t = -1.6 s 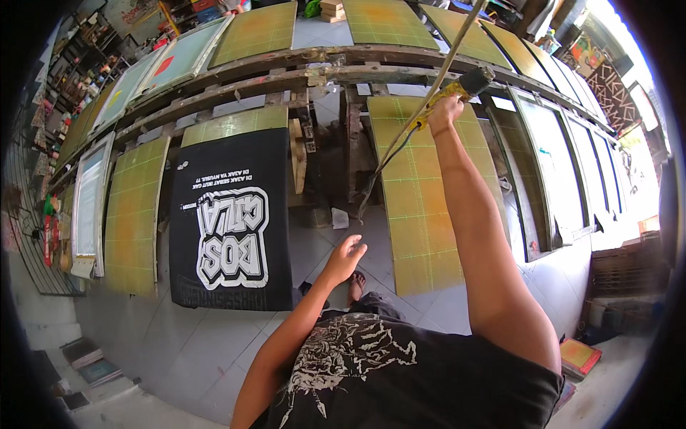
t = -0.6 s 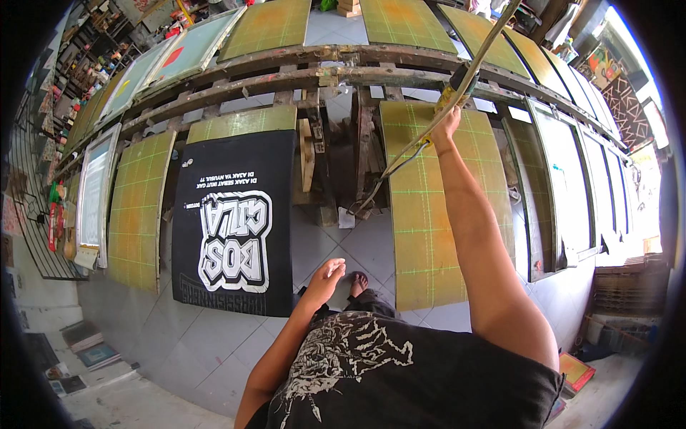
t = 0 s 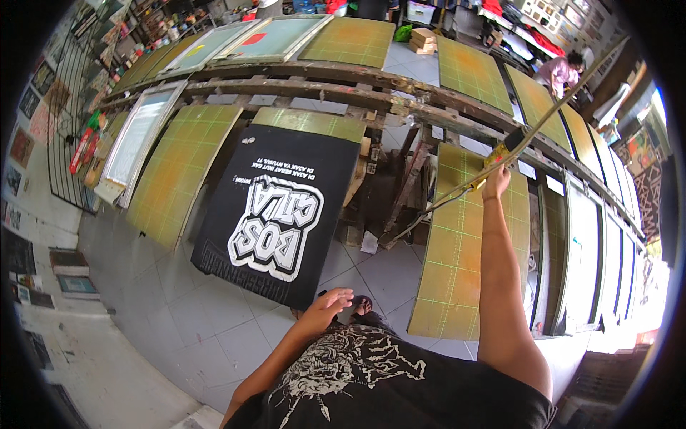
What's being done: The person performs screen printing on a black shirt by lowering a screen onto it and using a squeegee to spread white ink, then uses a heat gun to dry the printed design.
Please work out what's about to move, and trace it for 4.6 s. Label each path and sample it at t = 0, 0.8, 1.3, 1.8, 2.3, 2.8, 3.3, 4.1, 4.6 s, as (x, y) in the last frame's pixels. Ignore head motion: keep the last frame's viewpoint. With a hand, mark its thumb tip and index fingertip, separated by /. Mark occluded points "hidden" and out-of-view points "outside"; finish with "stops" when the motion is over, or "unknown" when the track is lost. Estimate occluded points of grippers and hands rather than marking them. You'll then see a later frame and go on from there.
metal-framed printing screen with white ink: (140, 136) (140, 136) (140, 136) (140, 136) (140, 136) (140, 150) (131, 155) (178, 224) (242, 221)
aluminium squeegee with orange blade: (109, 190) (109, 190) (109, 190) (109, 190) (109, 190) (113, 193) (105, 201) (144, 298) (203, 302)
left hand: (345, 299)/(351, 291) (215, 351)/(223, 347) (153, 320)/(160, 315) (105, 278)/(113, 278) (96, 186)/(102, 187) (110, 172)/(114, 179) (101, 178)/(108, 182) (127, 241)/(136, 246) (167, 239)/(173, 248)
right hand: (503, 159)/(495, 163) (464, 253)/(462, 240) (181, 287)/(183, 291) (145, 195)/(152, 197) (147, 180)/(157, 181) (147, 178)/(160, 179) (138, 185)/(148, 187) (225, 320)/(235, 310) (319, 313)/(323, 307)

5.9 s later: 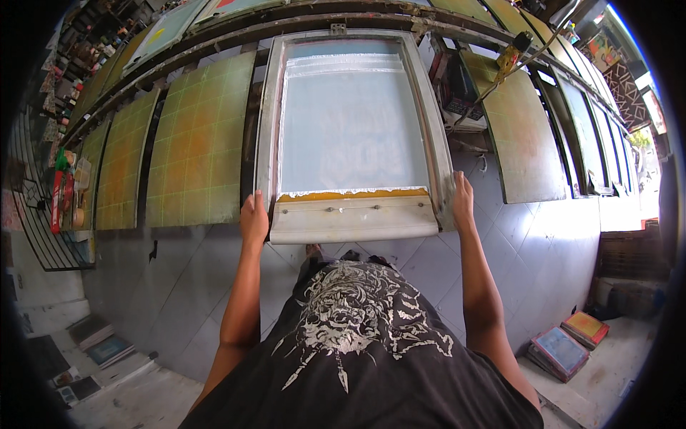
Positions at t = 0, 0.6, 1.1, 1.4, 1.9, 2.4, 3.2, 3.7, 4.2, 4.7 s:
metal-framed printing screen with white ink: (350, 129) (349, 131) (347, 129) (349, 143) (349, 136) stops
aluminium squeegee with orange blade: (354, 218) (353, 219) (347, 219) (345, 226) (343, 224) (346, 216) (349, 77) (346, 61) (348, 77) (346, 79)
left hand: (257, 189)/(261, 202) (252, 194)/(256, 194) (243, 207)/(256, 206) (243, 210)/(257, 212) (246, 213)/(254, 215) (249, 215)/(254, 212) (282, 83)/(281, 74) (293, 66)/(295, 54) (290, 83)/(294, 75) (288, 85)/(291, 75)
right hand: (461, 171)/(449, 173) (447, 175)/(457, 165) (412, 238)/(402, 218) (416, 244)/(405, 223) (417, 226)/(408, 206) (422, 214)/(418, 198) (411, 83)/(413, 70) (398, 66)/(398, 53) (402, 80)/(399, 68) (397, 82)/(397, 69)

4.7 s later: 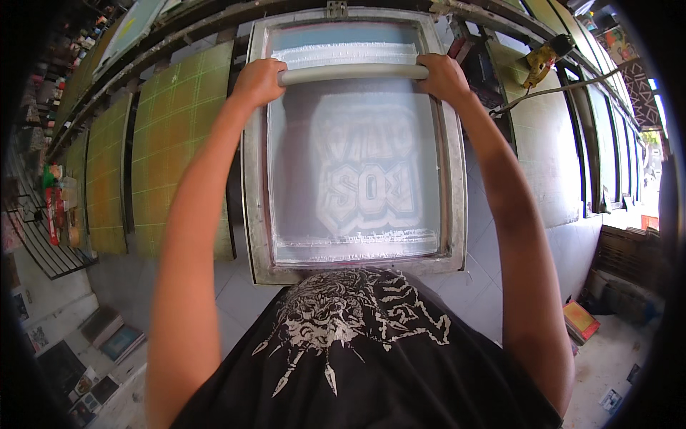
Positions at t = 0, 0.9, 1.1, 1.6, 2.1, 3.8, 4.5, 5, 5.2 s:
aluminium squeegee with orange blade: (353, 74) (362, 264) (363, 247) (364, 242) (364, 247) (356, 114) (365, 226) (363, 269) (364, 268)
left hand: (279, 85)/(283, 72) (289, 272)/(290, 259) (283, 253)/(285, 240) (287, 251)/(285, 241) (278, 255)/(284, 239) (280, 129)/(285, 112) (265, 234)/(272, 217) (283, 276)/(293, 266) (284, 276)/(289, 264)
right hand: (418, 81)/(418, 64) (438, 265)/(436, 252) (438, 248)/(441, 234) (438, 242)/(441, 229) (445, 249)/(444, 237) (431, 122)/(428, 105) (458, 224)/(456, 210) (439, 269)/(435, 259) (441, 268)/(438, 258)

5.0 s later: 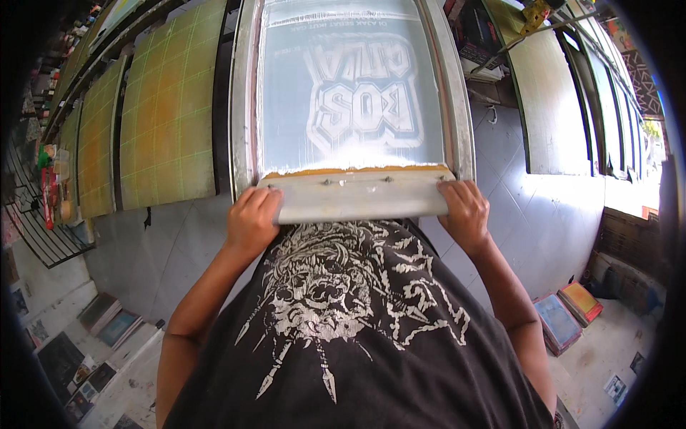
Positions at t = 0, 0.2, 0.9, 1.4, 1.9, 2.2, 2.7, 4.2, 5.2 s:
aluminium squeegee with orange blade: (359, 196) (360, 194) (352, 86) outside (357, 99) (360, 203) (354, 115) (341, 9) (360, 150)
left hand: (268, 209)/(278, 194) (268, 208)/(275, 191) (266, 100)/(276, 85) (272, 9)/outside (246, 121)/(253, 99) (266, 218)/(275, 199) (266, 132)/(275, 119) (268, 24)/(265, 13) (278, 166)/(272, 155)
right hand: (447, 202)/(441, 187) (449, 199)/(445, 184) (436, 95)/(428, 76) (413, 4)/outside (463, 111)/(461, 92) (453, 207)/(448, 190) (444, 128)/(436, 108) (412, 19)/(414, 2) (443, 161)/(447, 147)

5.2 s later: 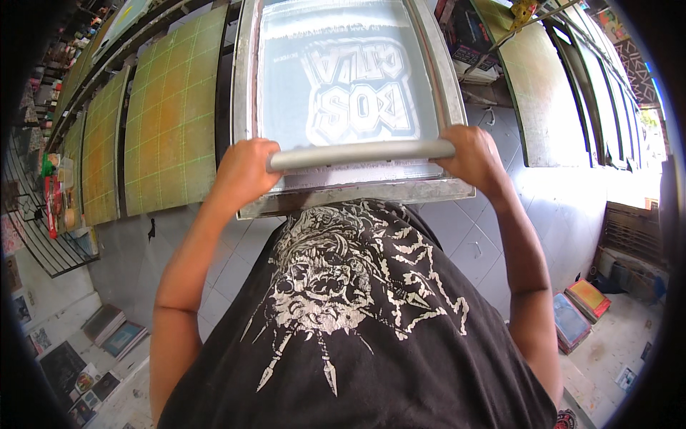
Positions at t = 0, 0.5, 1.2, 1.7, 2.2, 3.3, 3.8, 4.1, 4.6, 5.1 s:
aluminium squeegee with orange blade: (359, 154) (357, 143) (360, 188) (353, 119) (342, 13) (356, 186) (356, 173) (360, 204) (349, 91) (338, 4)
left hand: (279, 173)/(273, 163) (264, 167)/(269, 146) (268, 204)/(274, 186) (266, 145)/(274, 124) (274, 28)/(274, 16) (261, 203)/(269, 181) (268, 193)/(272, 176) (269, 219)/(277, 202) (266, 114)/(274, 97) (272, 21)/(269, 11)
right hand: (442, 161)/(445, 147) (445, 154)/(445, 135) (451, 187)/(445, 170) (442, 124)/(433, 106) (406, 18)/(404, 3) (454, 190)/(448, 171) (447, 185)/(444, 167) (446, 204)/(442, 187) (433, 96)/(425, 78) (398, 10)/outside

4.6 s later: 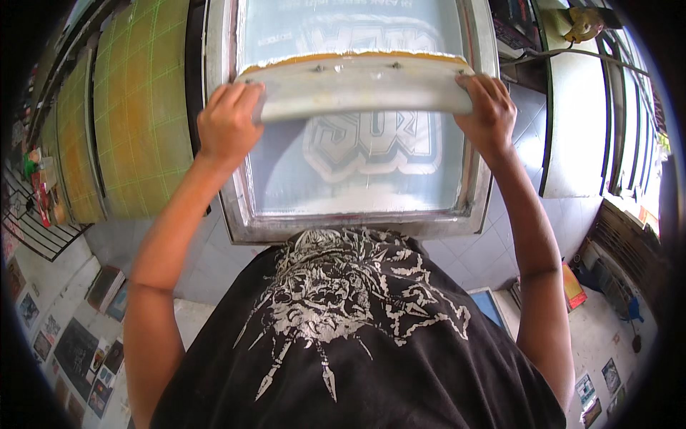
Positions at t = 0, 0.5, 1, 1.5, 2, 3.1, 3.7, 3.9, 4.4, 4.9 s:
aluminium squeegee with orange blade: (359, 86) outside outside outside outside (362, 227) (359, 46) outside outside (359, 233)
left hand: (250, 109)/(259, 90) outside (253, 19)/(259, 4) outside (243, 2)/outside (267, 233)/(273, 223) (254, 68)/(259, 46) (258, 12)/outside outside (264, 239)/(271, 225)
right hand: (463, 100)/(459, 80) outside (441, 18)/outside outside outside (454, 229)/(451, 215) (460, 60)/(456, 40) (448, 10)/outside (477, 0)/outside (452, 235)/(450, 220)

